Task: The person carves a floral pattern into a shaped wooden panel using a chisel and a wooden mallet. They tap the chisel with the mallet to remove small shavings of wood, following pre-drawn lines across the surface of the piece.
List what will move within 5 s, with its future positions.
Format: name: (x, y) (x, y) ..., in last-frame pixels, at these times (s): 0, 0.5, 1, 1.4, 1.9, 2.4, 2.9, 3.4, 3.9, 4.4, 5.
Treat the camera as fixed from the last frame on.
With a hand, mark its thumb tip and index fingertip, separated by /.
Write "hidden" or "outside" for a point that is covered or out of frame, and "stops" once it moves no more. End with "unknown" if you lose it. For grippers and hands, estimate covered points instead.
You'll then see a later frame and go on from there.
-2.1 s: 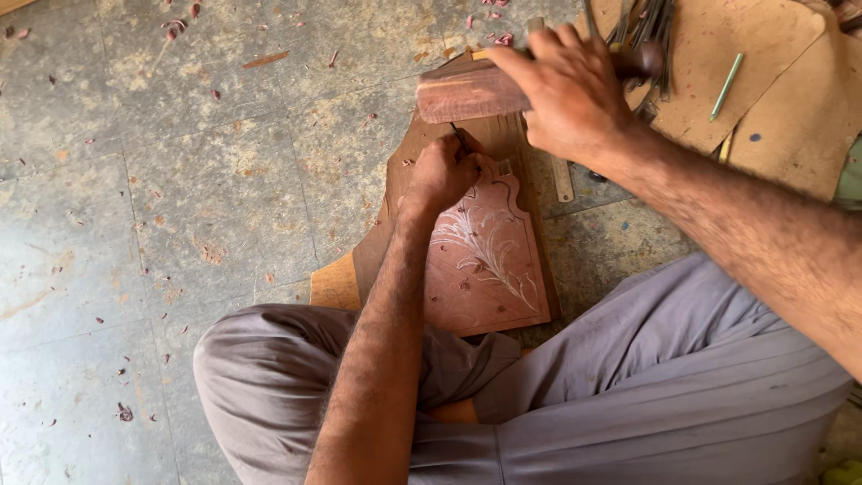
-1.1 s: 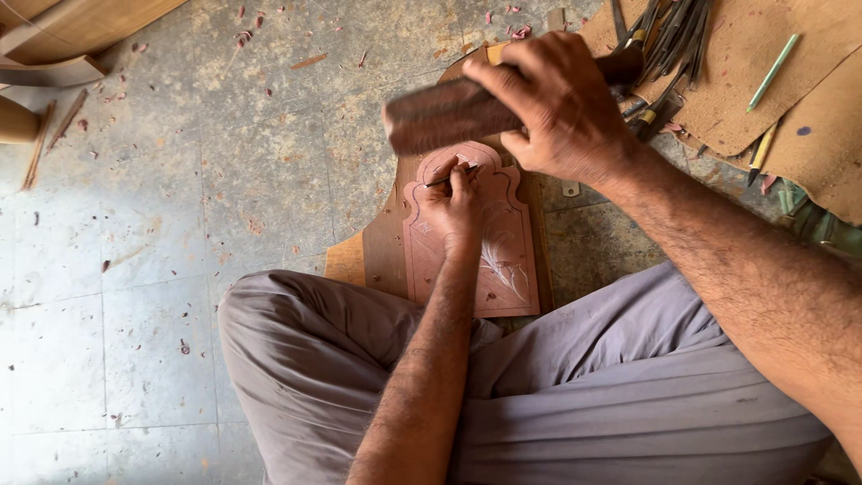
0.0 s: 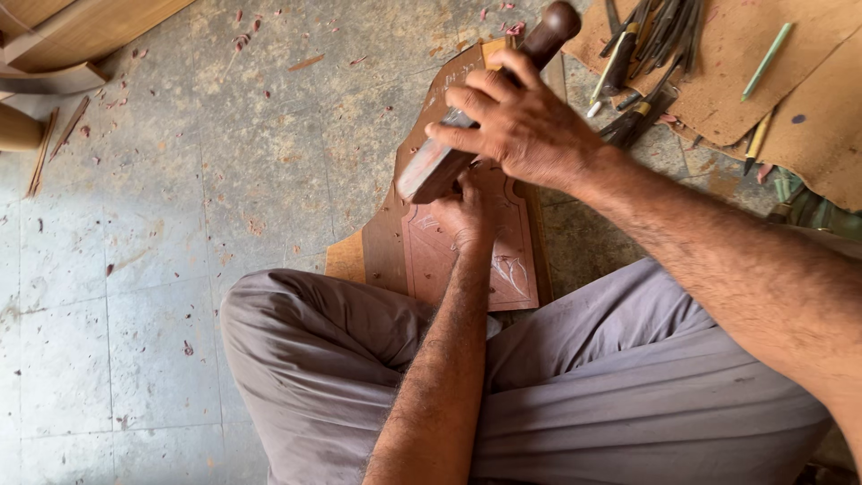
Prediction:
wooden mallet: (485, 108) (484, 104) (485, 102) (503, 71) (496, 66) (446, 92) (453, 82) (464, 78) (476, 75) (489, 71) (532, 61)
thin metal chisel: (458, 185) (456, 183) (462, 174) (455, 166) (433, 164) (442, 166) (440, 163) (443, 160) (450, 158) (451, 157) (427, 133)
left hand: (460, 165)/(457, 161) (465, 164)/(461, 161) (467, 164)/(467, 157) (454, 158)/(452, 140) (443, 160)/(434, 154) (452, 161)/(448, 161) (451, 158)/(448, 161) (452, 155)/(449, 158) (457, 154)/(452, 156) (461, 155)/(457, 158) (444, 144)/(443, 138)
right hand: (482, 131)/(433, 128) (476, 127)/(429, 121) (471, 118)/(441, 110) (503, 83)/(465, 61) (514, 80)/(468, 49) (443, 99)/(406, 92) (445, 90)/(407, 82) (456, 93)/(420, 76) (469, 92)/(429, 69) (486, 86)/(443, 62) (525, 100)/(499, 35)

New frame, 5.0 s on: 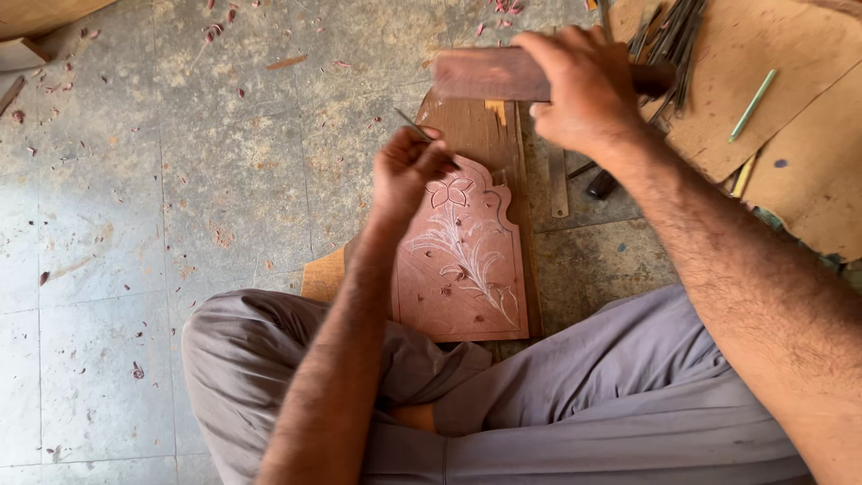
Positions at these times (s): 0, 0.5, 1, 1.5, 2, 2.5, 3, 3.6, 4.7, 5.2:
wooden mallet: (545, 75) (618, 34) (590, 62) (585, 78) (595, 73) (531, 91) (481, 96) (445, 115) (443, 108) (433, 109)
thin metal chisel: (427, 137) (414, 140) (401, 142) (388, 144) (413, 153) (421, 188) stops
left hand: (443, 151)/(443, 144) (465, 215)/(461, 226) (453, 169)/(464, 176) (389, 136)/(404, 139) (422, 154)/(424, 151) (435, 185)/(428, 184) stops
right hand: (533, 114)/(515, 44) (598, 90)/(631, 15) (571, 106)/(594, 40) (566, 106)/(578, 58) (573, 96)/(595, 44) (524, 120)/(526, 57) (483, 110)/(455, 60) (437, 125)/(405, 118) (444, 112)/(403, 102) (442, 115)/(402, 104)

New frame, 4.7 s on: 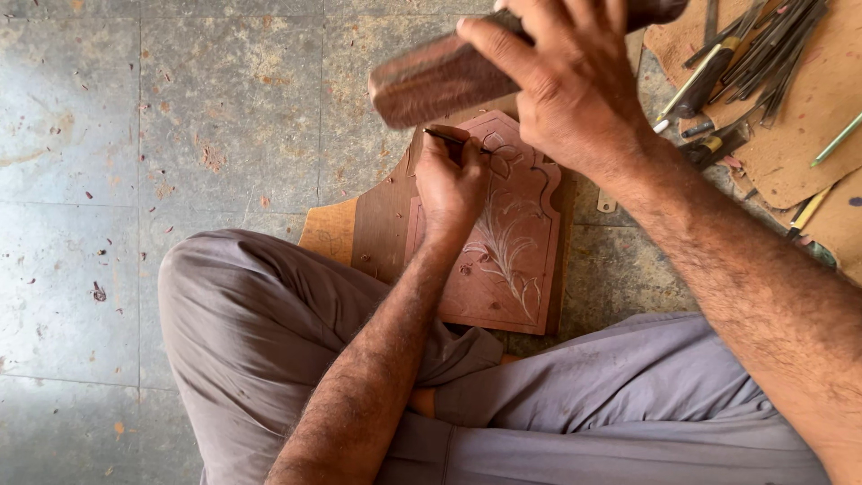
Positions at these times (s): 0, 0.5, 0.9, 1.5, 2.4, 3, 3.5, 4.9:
wooden mallet: (519, 51) (504, 51) (519, 49) (528, 32) (536, 46) (519, 41) (535, 41) (595, 62)
thin metal chisel: (458, 141) (459, 139) (465, 140) (460, 141) (465, 139) (466, 138) (475, 136) (475, 135)
left hand: (473, 138)/(465, 136) (473, 141)/(469, 140) (478, 142)/(471, 138) (472, 143)/(468, 141) (478, 146)/(474, 138) (482, 148)/(477, 142) (488, 148)/(486, 141) (492, 146)/(488, 142)
right hand: (516, 57)/(472, 35) (511, 59)/(468, 38) (523, 51)/(478, 37) (538, 49)/(486, 3) (535, 55)/(496, 27) (537, 73)/(497, 9) (553, 63)/(508, 11) (590, 97)/(569, 26)

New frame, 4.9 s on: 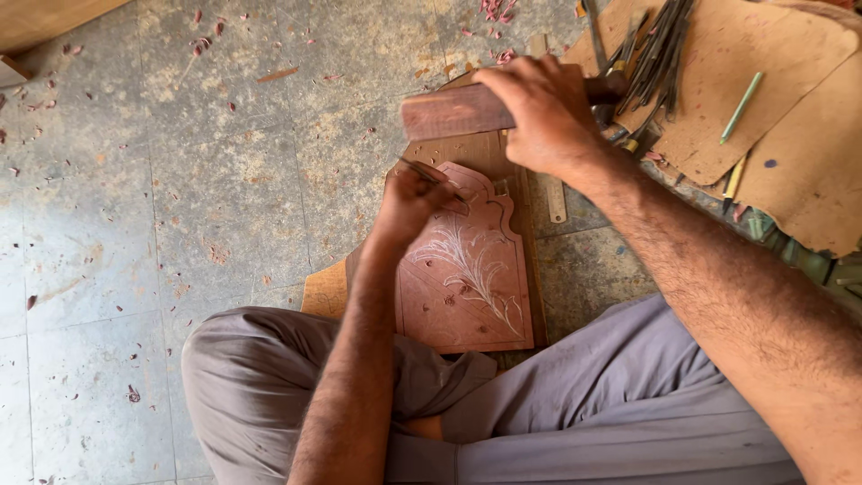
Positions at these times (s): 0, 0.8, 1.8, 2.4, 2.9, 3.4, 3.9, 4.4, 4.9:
wooden mallet: (509, 104) (612, 100) (537, 90) (490, 87) (478, 87) (480, 87) (490, 83) (493, 77) (490, 92)
thin metal chisel: (431, 179) hidden (431, 157) (443, 162) (437, 159) (437, 165) (425, 151) (431, 163) (438, 172)
left hand: (447, 186)/(444, 183) (477, 213)/(478, 215) (440, 164)/(440, 160) (446, 168)/(447, 166) (444, 166)/(443, 165) (442, 167)/(442, 168) (436, 161)/(437, 157) (440, 169)/(439, 167) (442, 169)/(440, 167)
right hand: (514, 131)/(480, 82) (582, 112)/(604, 69) (533, 123)/(535, 64) (510, 108)/(482, 65) (493, 106)/(459, 59) (492, 99)/(448, 57) (503, 103)/(462, 64) (508, 95)/(485, 51) (486, 96)/(445, 74)

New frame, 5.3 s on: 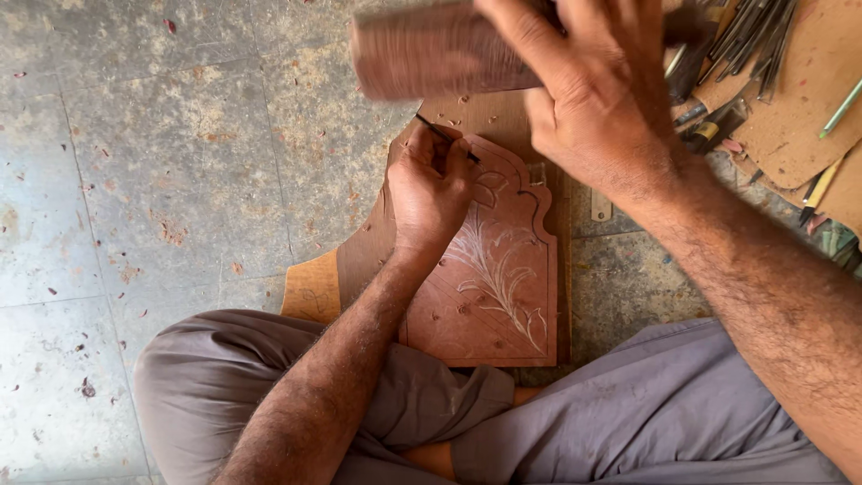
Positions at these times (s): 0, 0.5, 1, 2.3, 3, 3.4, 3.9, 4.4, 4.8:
wooden mallet: (525, 43) (542, 46) (538, 53) (618, 74) (633, 107) (629, 129) (580, 144) (567, 157) (590, 146)
thin metal chisel: (447, 137) (455, 136) (460, 120) (491, 113) (503, 123) (503, 136) (434, 157) (336, 191) hidden
left hand: (461, 146)/(461, 144) (467, 147)/(465, 144) (471, 132)/(468, 131) (493, 135)/(489, 141) (495, 145)/(491, 148) (489, 156)/(497, 156) (448, 187)/(456, 185) (360, 198)/(366, 192) (488, 301)/(495, 307)
right hand: (542, 56)/(484, 18) (568, 69)/outside (582, 61)/(552, 10) (613, 111)/(644, 28) (614, 162)/(673, 63) (609, 179)/(651, 87) (565, 198)/(608, 123) (556, 198)/(601, 129) (570, 194)/(589, 145)

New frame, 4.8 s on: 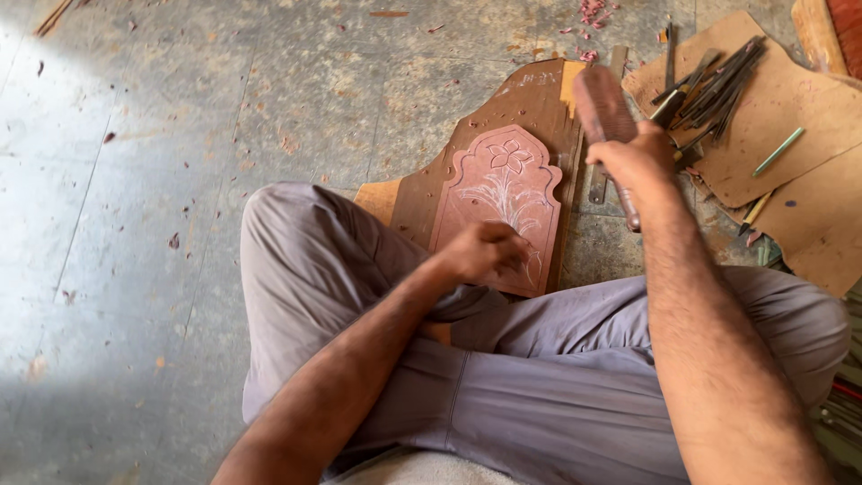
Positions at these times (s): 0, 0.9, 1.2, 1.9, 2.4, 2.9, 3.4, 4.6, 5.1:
wooden mallet: (612, 135) (567, 189) (567, 192) (571, 199) (570, 197) (572, 199) (569, 197) (558, 203) (551, 203)
thin metal chisel: hidden hidden (458, 198) (454, 197) (451, 197) hidden hidden hidden (442, 159)
left hand: (512, 245)/(516, 254) (435, 208)/(432, 212) (440, 215)/(441, 220) (423, 200)/(422, 196) (446, 206)/(446, 209) (426, 213)/(425, 217) (435, 219)/(441, 225) (375, 192)/(379, 205) (429, 160)/(429, 170)
right hand: (592, 163)/(611, 139) (549, 209)/(585, 182) (547, 214)/(589, 185) (546, 217)/(596, 188) (547, 214)/(595, 194) (546, 213)/(602, 190) (544, 213)/(601, 188) (529, 219)/(576, 196) (528, 217)/(569, 194)

